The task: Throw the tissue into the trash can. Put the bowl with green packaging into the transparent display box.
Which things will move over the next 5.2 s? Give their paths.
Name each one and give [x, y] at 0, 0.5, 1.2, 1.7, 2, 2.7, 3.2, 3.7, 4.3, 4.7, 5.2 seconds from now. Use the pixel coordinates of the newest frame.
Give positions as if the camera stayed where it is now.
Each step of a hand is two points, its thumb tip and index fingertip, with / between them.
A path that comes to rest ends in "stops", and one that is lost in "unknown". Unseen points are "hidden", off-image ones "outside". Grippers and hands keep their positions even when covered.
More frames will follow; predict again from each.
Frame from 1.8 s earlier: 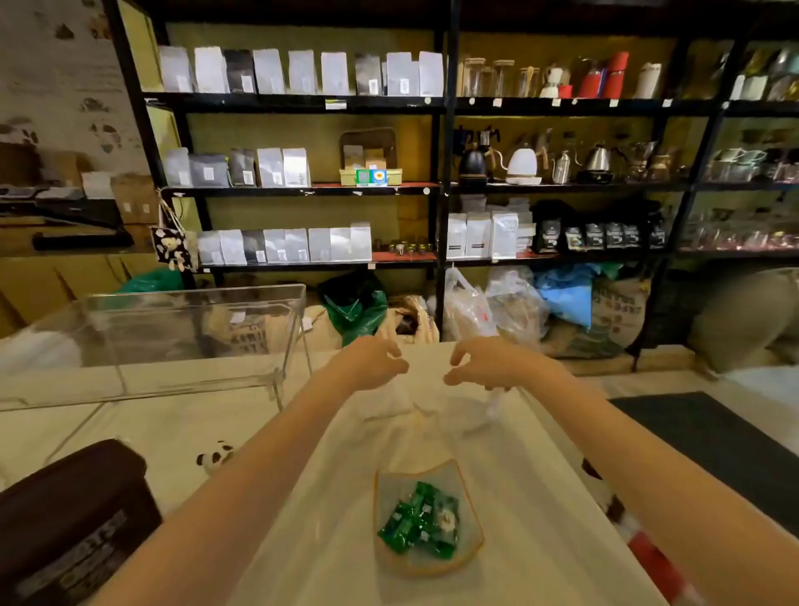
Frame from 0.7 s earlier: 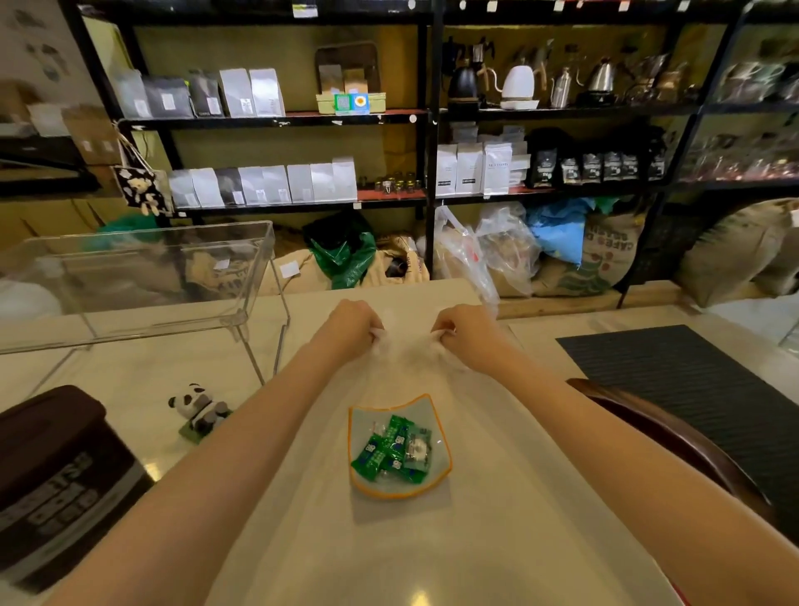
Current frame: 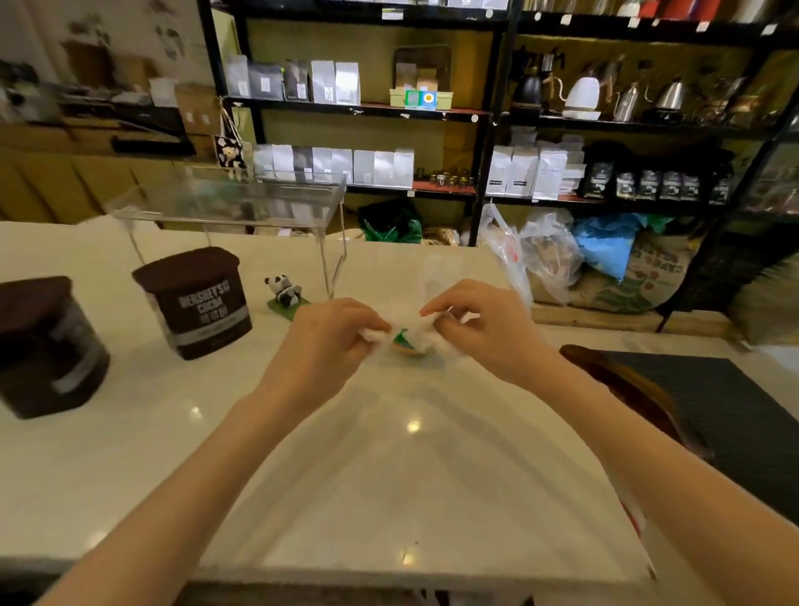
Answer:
crumpled white tissue: [412, 332] outside outside outside outside outside hidden hidden hidden hidden hidden
glass bowl with green packets: [407, 342] [407, 342] [407, 342] [407, 342] [407, 342] [407, 342] [407, 342] [407, 342] [407, 317] [347, 216] [296, 138]
left hand: [370, 337]/[389, 322] outside outside outside outside outside [327, 414]/[338, 375] [399, 370]/[368, 293] [396, 342]/[392, 295] [330, 231]/[338, 200] [280, 158]/[289, 136]
right hand: [436, 316]/[418, 312] outside outside outside outside outside [434, 470]/[431, 424] [435, 362]/[454, 293] [423, 341]/[422, 289] [361, 242]/[362, 201] [305, 157]/[312, 123]

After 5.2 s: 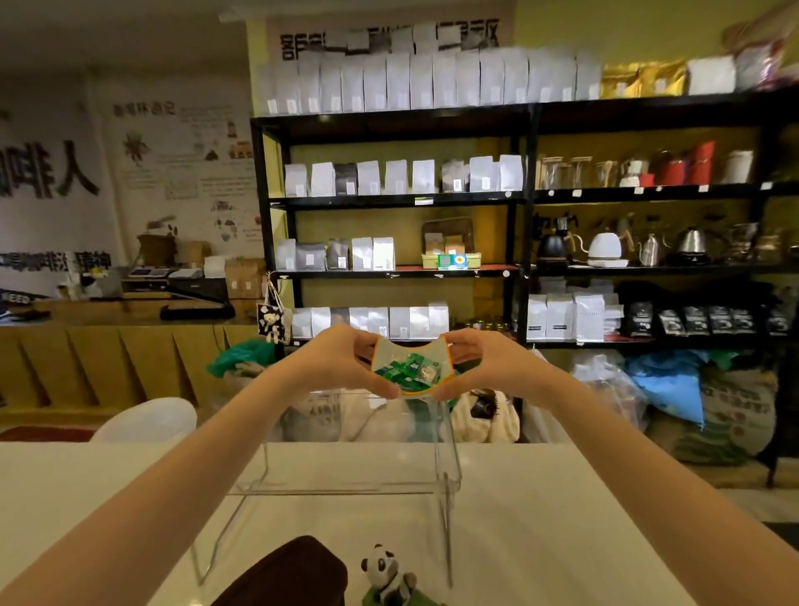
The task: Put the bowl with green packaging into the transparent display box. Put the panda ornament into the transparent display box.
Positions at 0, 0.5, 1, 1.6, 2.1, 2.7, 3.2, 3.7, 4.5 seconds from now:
glass bowl with green packets: [412, 367] [408, 386] [410, 388] stops
panda ornament on green base: [392, 580] [392, 580] [392, 580] [392, 580] [392, 580] outside outside [441, 458] [415, 422]
left hand: [397, 398]/[398, 361] [393, 411]/[397, 382] [397, 407]/[402, 382] [386, 410]/[390, 392] [409, 547]/[417, 518] [397, 586]/[386, 542] [471, 600]/[440, 569] [461, 444]/[417, 408] [425, 408]/[387, 397]
right hand: [428, 394]/[428, 347] [423, 407]/[426, 368] [423, 406]/[427, 370] [456, 394]/[449, 386] [475, 558]/[464, 531] outside outside [469, 491]/[475, 453] [427, 434]/[435, 411]

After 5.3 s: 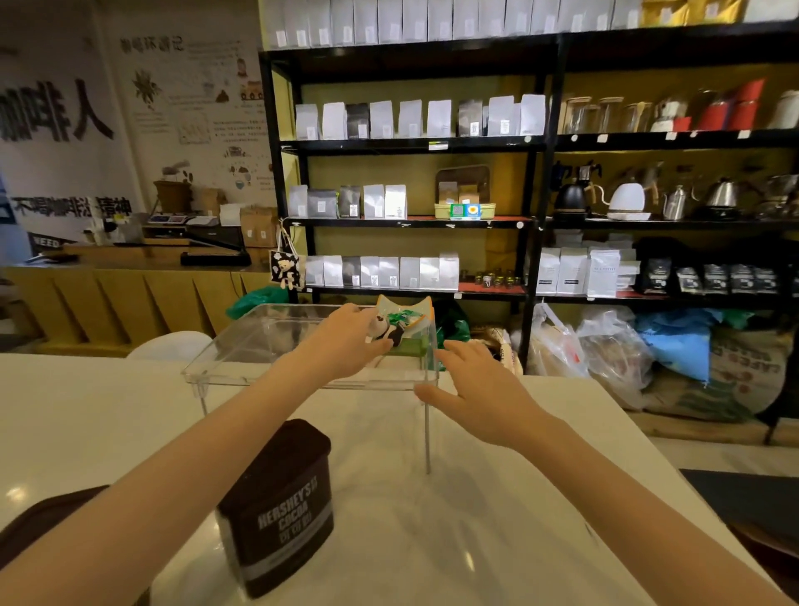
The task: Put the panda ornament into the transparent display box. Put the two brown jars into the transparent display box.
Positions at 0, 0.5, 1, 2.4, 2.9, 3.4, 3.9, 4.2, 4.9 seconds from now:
brown Hershey's cocoa jar: [277, 510] [277, 510] [280, 502] [239, 272] [258, 294] [258, 296] [247, 294] [217, 300] [217, 300]
brown Hershey's cocoa jar: [56, 531] [56, 531] [56, 531] [56, 531] [56, 531] [56, 531] [56, 531] [56, 531] [144, 559]
left hand: [396, 338]/[382, 313] [293, 399]/[295, 359] [276, 467]/[257, 433] [259, 241]/[227, 221] [284, 272]/[254, 259] [280, 271]/[246, 258] [269, 277]/[247, 261] [210, 308]/[205, 283] outside/[68, 493]
right hand: [411, 380]/[427, 341] [312, 521]/[343, 429] [219, 598]/[280, 459] [233, 297]/[262, 250] [264, 316]/[258, 287] [260, 314]/[290, 277] [256, 319]/[262, 303] [207, 409]/[208, 364] outside/[91, 544]

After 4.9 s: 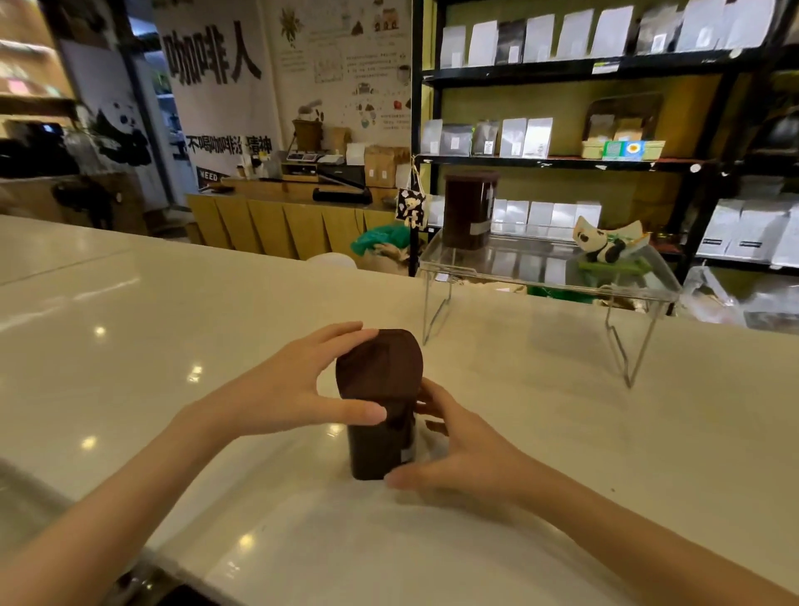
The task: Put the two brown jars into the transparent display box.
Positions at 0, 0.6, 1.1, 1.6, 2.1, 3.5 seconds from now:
brown Hershey's cocoa jar: [468, 209] [468, 209] [468, 209] [468, 209] [468, 209] [478, 191]
brown Hershey's cocoa jar: [381, 404] [395, 385] [479, 250] [516, 219] [521, 229] [518, 226]
left hand: [398, 422]/[390, 325] [400, 404]/[403, 311] [478, 242]/[498, 167] [511, 203]/[527, 155] [524, 206]/[537, 171] [483, 207]/[480, 167]
right hand: [376, 472]/[394, 368] [392, 438]/[411, 354] [480, 279]/[494, 218] [508, 234]/[528, 202] [513, 245]/[527, 217] [508, 238]/[528, 215]

